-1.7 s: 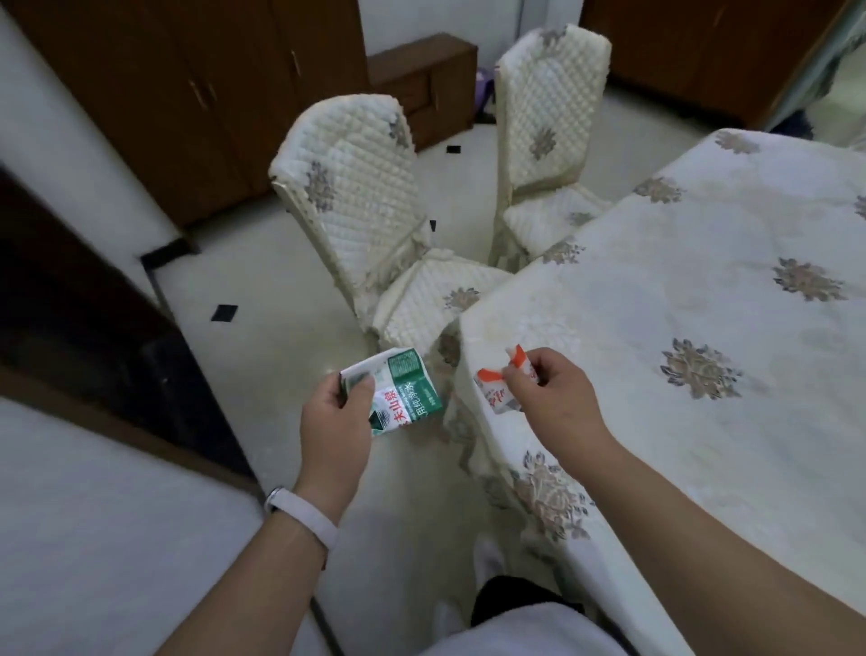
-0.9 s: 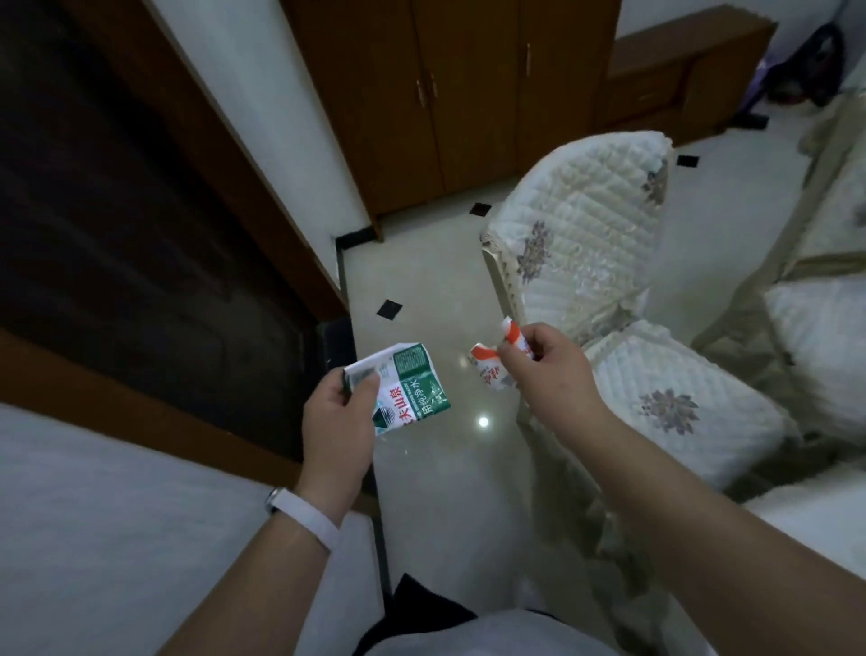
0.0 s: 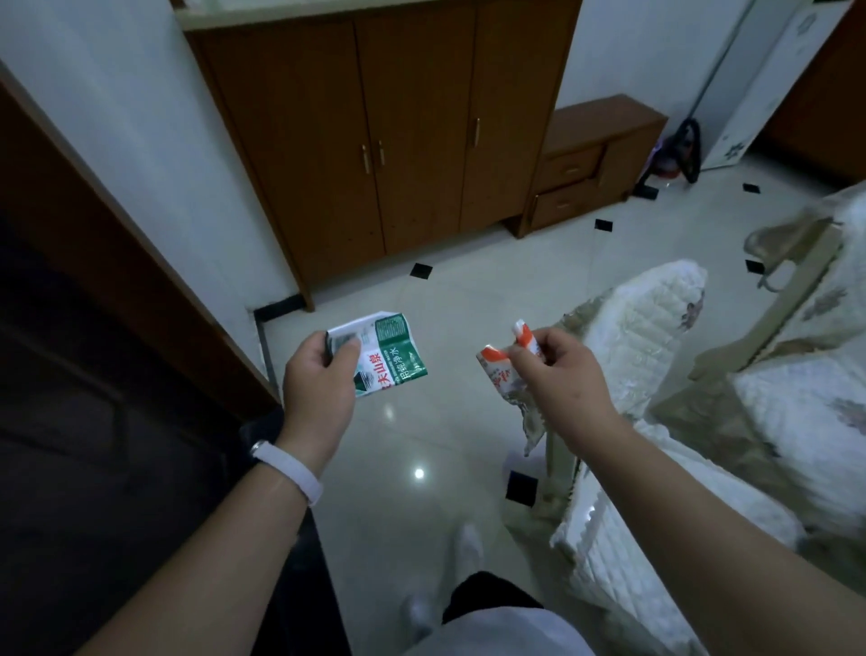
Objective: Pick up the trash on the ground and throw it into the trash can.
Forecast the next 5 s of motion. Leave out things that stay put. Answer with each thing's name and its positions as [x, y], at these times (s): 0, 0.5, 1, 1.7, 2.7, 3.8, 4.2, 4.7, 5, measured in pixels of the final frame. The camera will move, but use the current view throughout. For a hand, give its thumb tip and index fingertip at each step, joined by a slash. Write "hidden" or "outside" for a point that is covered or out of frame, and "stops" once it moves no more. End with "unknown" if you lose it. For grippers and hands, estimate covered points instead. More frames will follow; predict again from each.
green and white bottle label bunch: [382, 353] [336, 237] [402, 146] [465, 76] [631, 48] [738, 40] [786, 46] outside outside
crumpled red and white wrapper: [507, 363] [431, 236] [477, 162] [513, 96] [666, 74] [762, 55] [806, 67] outside outside
left hand: [352, 342]/[362, 342] [316, 228]/[322, 227] [389, 132]/[394, 133] [459, 67]/[463, 66] [628, 39]/[632, 37] [737, 32]/[739, 36] [787, 40]/[792, 38] outside outside
right hand: [512, 339]/[519, 361] [436, 222]/[440, 236] [484, 151]/[485, 162] [521, 88]/[520, 96] [677, 64]/[672, 77] [772, 50]/[767, 56] [818, 63]/[811, 69] outside outside

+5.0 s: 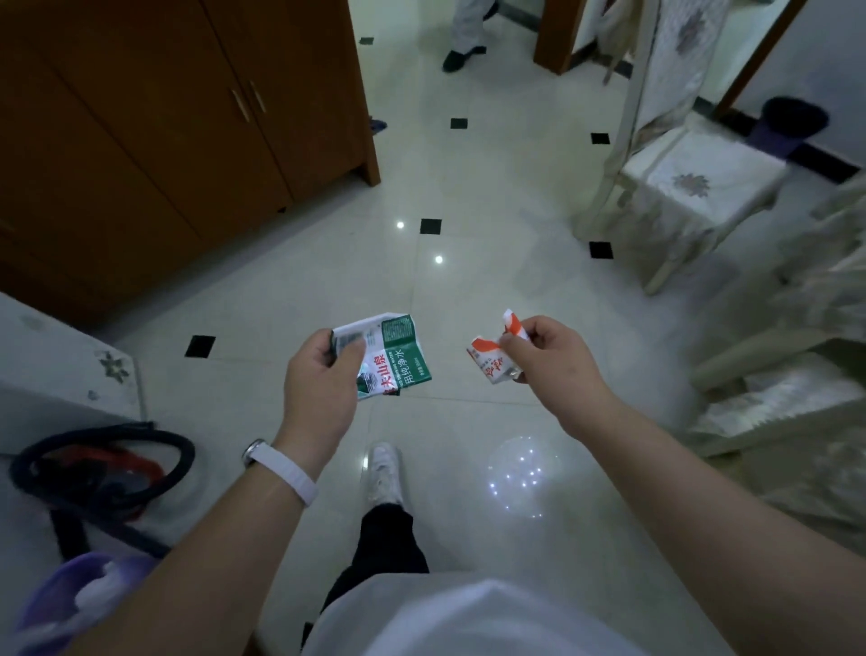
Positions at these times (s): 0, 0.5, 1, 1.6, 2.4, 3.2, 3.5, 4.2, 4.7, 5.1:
green and white bottle label bunch: [386, 354] [333, 124] [397, 36] outside outside outside outside outside outside outside
crumpled red and white wrapper: [497, 352] [438, 190] [474, 120] [539, 11] outside outside outside outside outside outside
left hand: [356, 344]/[364, 348] [328, 137]/[337, 144] [389, 60]/[394, 55] outside outside outside outside outside outside outside
right hand: [500, 327]/[508, 348] [444, 167]/[449, 191] [481, 104]/[484, 124] outside/[546, 17] outside outside outside outside outside outside

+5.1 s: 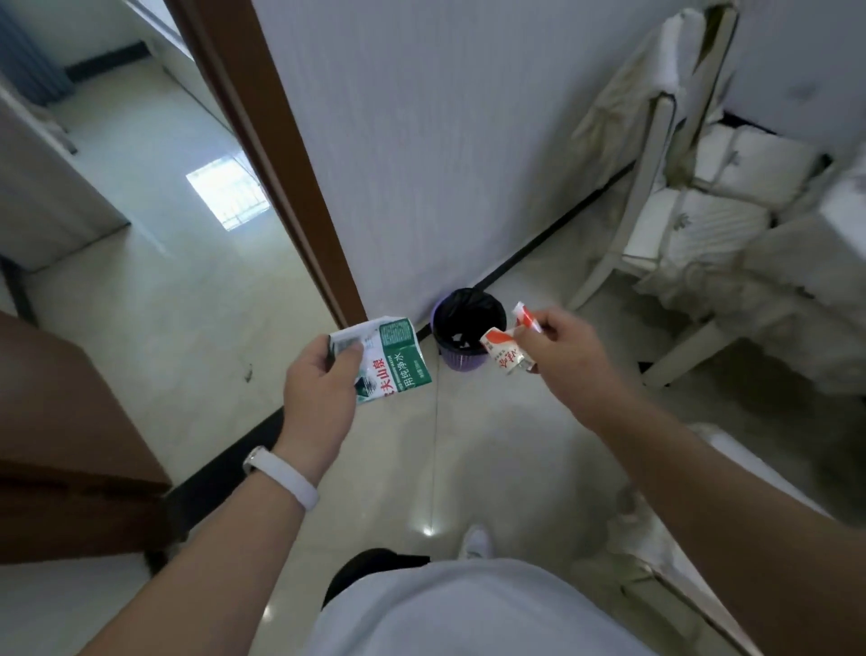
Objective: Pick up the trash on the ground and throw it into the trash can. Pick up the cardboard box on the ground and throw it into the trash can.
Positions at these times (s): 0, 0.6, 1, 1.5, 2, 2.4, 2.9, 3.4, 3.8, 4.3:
green and white bottle label bunch: [386, 358] [412, 192] [439, 191] [465, 259] [471, 307] [484, 293] [484, 293] hidden hidden hidden
crumpled red and white wrapper: [510, 342] [498, 249] [494, 245] [499, 292] [482, 327] hidden hidden hidden hidden hidden
left hand: [354, 345]/[364, 349] [408, 203]/[412, 208] [433, 202]/[436, 206] [451, 266]/[454, 268] [463, 314]/[465, 316] [472, 302]/[475, 295] [498, 238]/[503, 236] [501, 199]/[516, 196] [544, 213]/[570, 208] [663, 468]/[718, 470]
right hand: [516, 326]/[514, 339] [506, 240]/[504, 246] [500, 237]/[500, 245] [506, 288]/[505, 290] [485, 324]/[488, 320] [490, 311]/[496, 313] [525, 253]/[538, 255] [541, 216]/[569, 220] [570, 246]/[608, 254] [687, 570]/[756, 593]

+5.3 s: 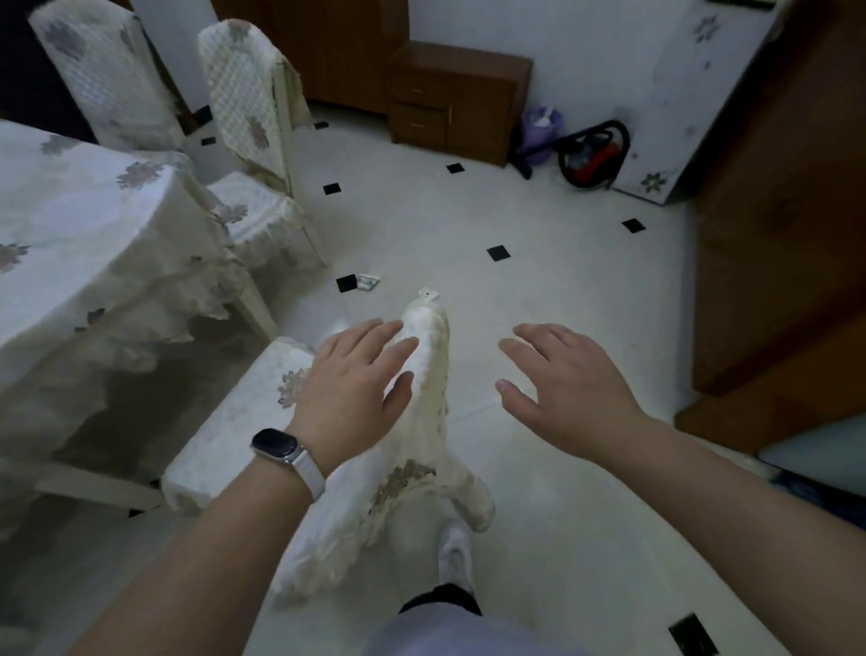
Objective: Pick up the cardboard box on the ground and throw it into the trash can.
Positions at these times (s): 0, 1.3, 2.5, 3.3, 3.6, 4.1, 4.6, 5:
left hand: [402, 373]/[405, 345] [576, 120]/[569, 109] [473, 42]/[465, 37] [463, 52]/[446, 55] [432, 71]/[418, 81] [389, 83]/[377, 93] [372, 140]/[364, 152] [374, 199]/[368, 210]
right hand: [507, 381]/[513, 348] [629, 100]/[624, 95] [501, 31]/[493, 32] [468, 33]/[454, 38] [441, 41]/[428, 46] [393, 57]/[380, 65] [362, 125]/[353, 137] [357, 188]/[349, 199]

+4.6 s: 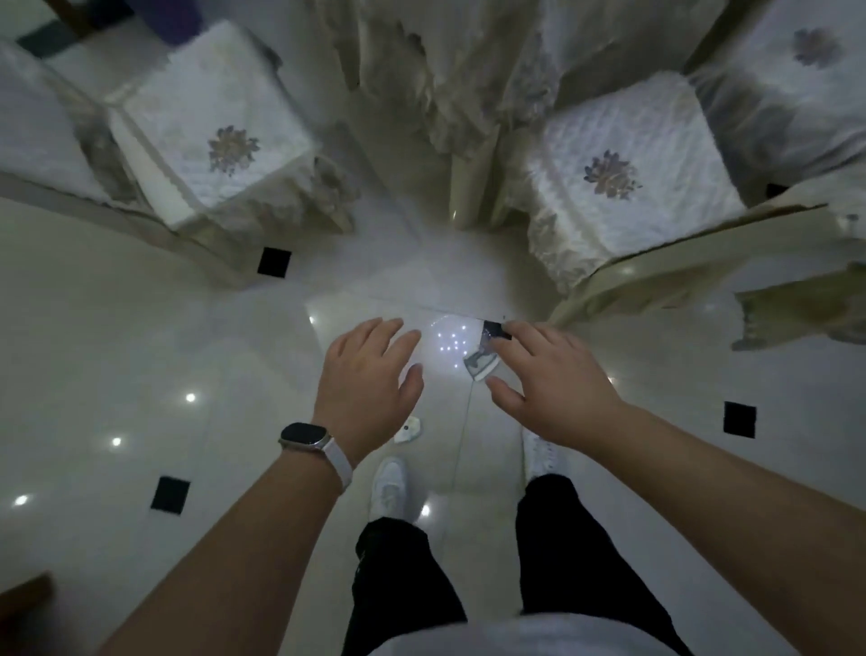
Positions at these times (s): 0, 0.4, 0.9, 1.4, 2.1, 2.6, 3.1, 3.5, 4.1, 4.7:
flattened white paper cup with green print: [407, 429] [407, 429] [407, 429] [408, 425] [409, 414] [398, 403] [354, 377] [189, 416] outside outside
crushed grey paper cup: [482, 361] [482, 361] [482, 361] [474, 357] [479, 362] [460, 367] [414, 351] [289, 378] outside outside
left hand: [411, 369]/[408, 342] [441, 369]/[430, 350] [424, 414]/[413, 402] [412, 427]/[389, 413] [416, 417]/[402, 412] [398, 400]/[381, 387] [355, 375]/[345, 369] [189, 415]/[169, 409] outside outside
right hand: [495, 380]/[502, 355] [496, 358]/[498, 340] [481, 382]/[485, 366] [466, 366]/[471, 347] [476, 369]/[479, 364] [457, 367]/[456, 357] [410, 347]/[407, 333] [280, 377]/[275, 354] outside outside

